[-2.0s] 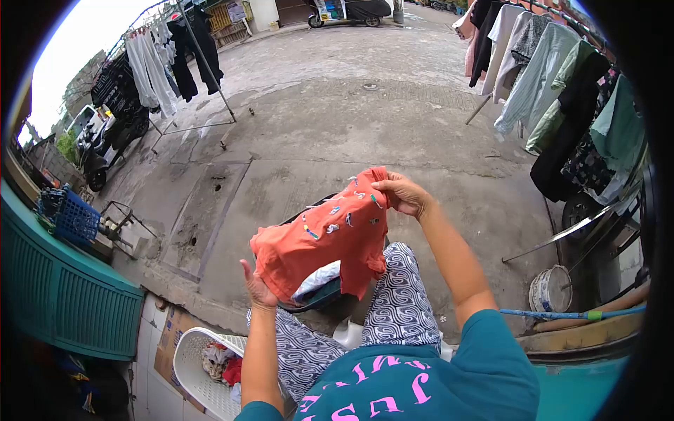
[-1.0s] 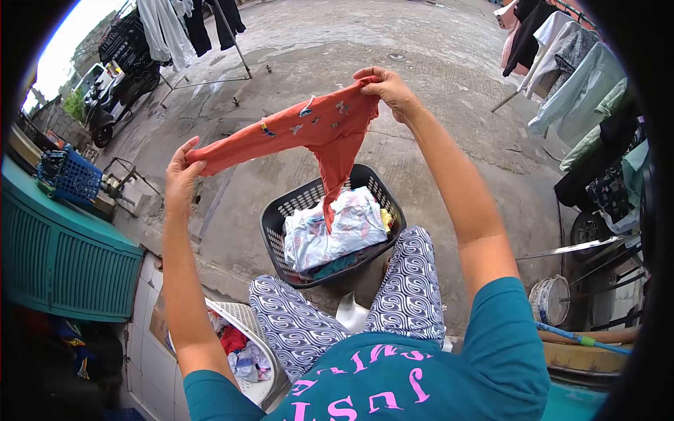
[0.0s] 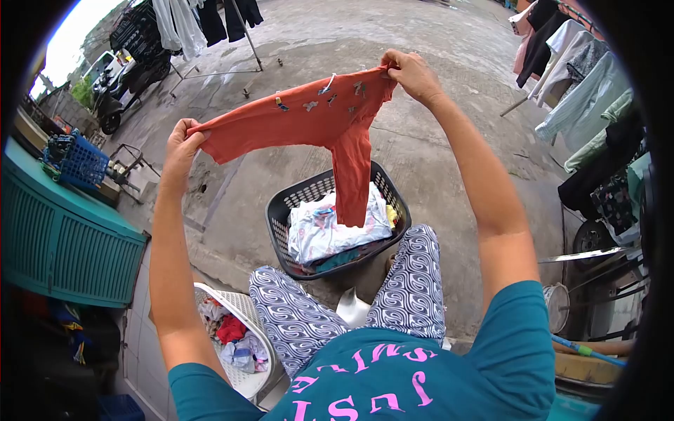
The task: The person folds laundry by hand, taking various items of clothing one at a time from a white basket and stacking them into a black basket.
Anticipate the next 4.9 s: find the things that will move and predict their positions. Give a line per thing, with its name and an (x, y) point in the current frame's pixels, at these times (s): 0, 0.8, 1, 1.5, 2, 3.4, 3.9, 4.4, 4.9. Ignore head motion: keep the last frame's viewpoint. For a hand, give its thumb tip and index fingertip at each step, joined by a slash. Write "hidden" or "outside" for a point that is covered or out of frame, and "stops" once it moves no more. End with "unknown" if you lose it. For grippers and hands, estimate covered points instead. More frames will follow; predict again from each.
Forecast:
orange long-sleeved child's shirt: (311, 119) (361, 250) (336, 229) (334, 220) (344, 218) stops
red child's pants: (231, 329) (231, 329) (231, 329) (231, 329) (231, 329) (164, 325) (165, 219) (260, 155) (291, 188)
left hand: (205, 132)/(200, 128) (282, 285)/(278, 279) (271, 236)/(267, 228) (319, 254)/(312, 242) (216, 317)/(213, 315) (169, 309)/(164, 303) (117, 181)/(111, 158) (207, 116)/(213, 101) (205, 132)/(214, 127)
right hand: (391, 74)/(385, 67) (421, 252)/(417, 244) (393, 192)/(390, 183) (352, 223)/(360, 208) (389, 227)/(385, 219) (187, 283)/(166, 261) (167, 169)/(165, 153) (209, 97)/(204, 88) (352, 109)/(357, 107)

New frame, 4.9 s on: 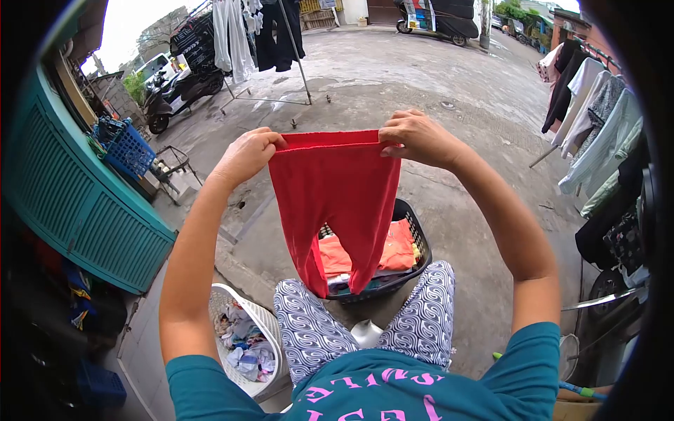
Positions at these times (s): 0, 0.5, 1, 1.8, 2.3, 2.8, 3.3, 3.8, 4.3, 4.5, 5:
red child's pants: (335, 200) (332, 166) (331, 188) (335, 156) (369, 156) (377, 164) (373, 189) (385, 255) (363, 255) (371, 252) (371, 252)
left hand: (272, 145)/(279, 143) (277, 142)/(276, 134) (284, 118)/(279, 110) (314, 157)/(283, 133) (317, 224)/(323, 217) (328, 272)/(332, 264) (290, 231)/(291, 221) (330, 281)/(333, 266) (296, 257)/(295, 242) (248, 284)/(243, 272) (257, 349)/(253, 347)
right hand: (389, 146)/(392, 145) (387, 125)/(391, 122) (375, 104)/(379, 100) (302, 110)/(305, 92) (312, 82)/(314, 73) (312, 62)/(314, 55) (443, 149)/(436, 141) (451, 241)/(451, 238) (377, 242)/(379, 230) (357, 272)/(356, 263) (349, 311)/(336, 288)

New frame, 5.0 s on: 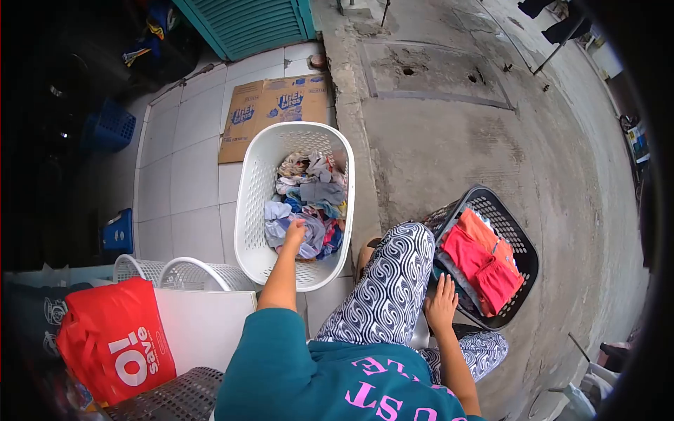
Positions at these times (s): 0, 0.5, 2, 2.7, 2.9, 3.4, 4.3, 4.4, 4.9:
grey child's pants: (321, 194) (324, 191) (408, 213) (512, 339) (484, 312) (461, 283) (589, 325) (595, 319) (598, 318)
blue cartoon-print garment: (298, 203) (298, 203) (363, 187) (313, 244) stops
left hand: (307, 228)/(304, 219) (325, 195)/(320, 190) (382, 236)/(375, 194) (346, 219)/(342, 190) (414, 287)/(426, 261) (410, 299)/(429, 295) (594, 285)/(597, 297) (610, 265)/(615, 272) (631, 274)/(637, 267)
right hand: (427, 300)/(444, 275) (438, 292)/(440, 274) (443, 210)/(432, 214) (554, 307)/(549, 288) (554, 301)/(556, 290) (425, 306)/(438, 289) (614, 310)/(614, 309) (615, 317)/(614, 315) (610, 325)/(612, 321)

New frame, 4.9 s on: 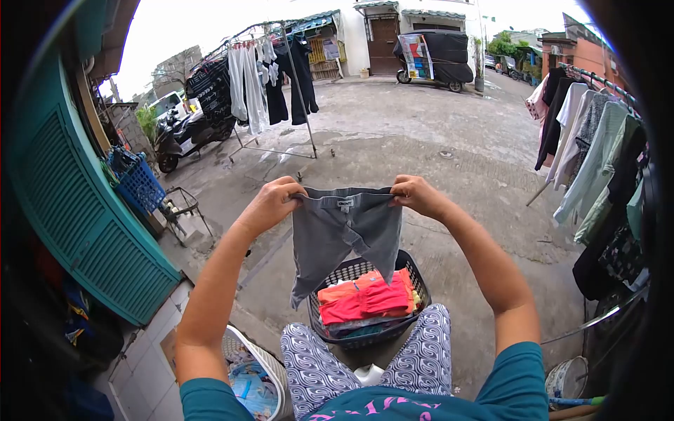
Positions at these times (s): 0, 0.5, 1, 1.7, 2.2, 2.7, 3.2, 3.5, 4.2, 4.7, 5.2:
grey child's pants: (345, 232) (343, 231) (338, 250) (347, 255) (342, 254) (340, 240) (371, 262) (380, 287) (352, 284) (351, 285) (364, 304)
left hand: (301, 206)/(300, 197) (286, 210)/(289, 204) (290, 220)/(287, 217) (342, 207)/(324, 182) (339, 244)/(321, 201) (341, 312)/(345, 290) (312, 276)/(315, 270) (325, 294)/(324, 284) (326, 283)/(331, 290) (333, 293)/(323, 283) (353, 316)/(349, 300)
right hand: (392, 204)/(394, 199) (384, 217)/(385, 213) (387, 218)/(396, 215) (346, 209)/(340, 186) (328, 210)/(329, 199) (310, 183)/(316, 169) (425, 212)/(427, 216) (426, 261)/(432, 260) (358, 270)/(363, 259) (367, 276)/(374, 271) (378, 304)/(394, 292)

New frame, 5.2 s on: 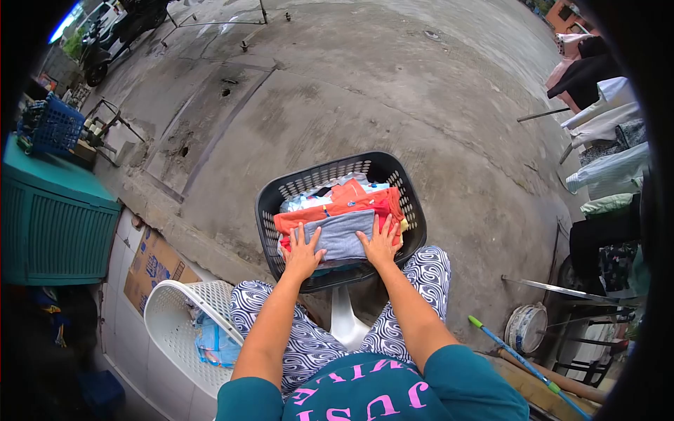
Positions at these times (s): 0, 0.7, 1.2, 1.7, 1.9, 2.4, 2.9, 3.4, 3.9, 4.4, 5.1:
white laundry basket: (198, 335) (198, 335) (198, 335) (198, 335) (198, 335) (198, 335) (198, 335) hidden hidden hidden (185, 295)

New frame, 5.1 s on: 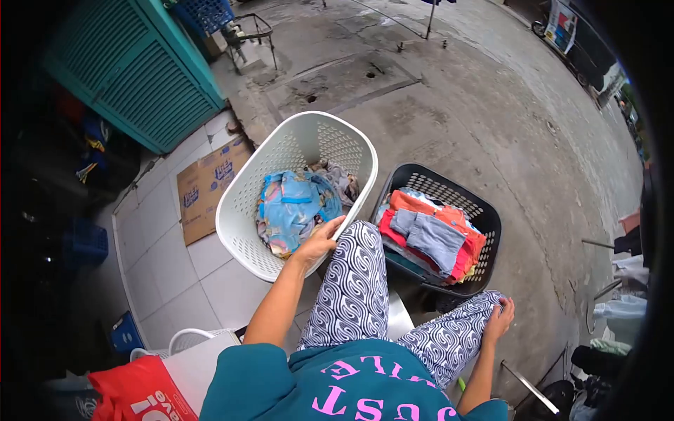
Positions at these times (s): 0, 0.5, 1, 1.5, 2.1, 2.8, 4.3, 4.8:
blue cartoon-print garment: (295, 208) (295, 208) (282, 236) (304, 199) (466, 203) (536, 308) (496, 263) (488, 241)
white laundry basket: (297, 197) (274, 224) (281, 227) stops
left hand: (339, 247)/(347, 218) (319, 242)/(321, 220) (275, 230)/(274, 222) (314, 132)/(317, 130) (362, 12)/(380, 7) (505, 272)/(507, 244) (472, 153)/(473, 143) (421, 178)/(426, 169)
right hand: (497, 306)/(502, 301) (499, 302)/(502, 297) (487, 296)/(491, 287) (351, 234)/(366, 181) (522, 221)/(525, 216) (537, 242)/(536, 238) (505, 290)/(480, 273) (539, 261)/(536, 260)

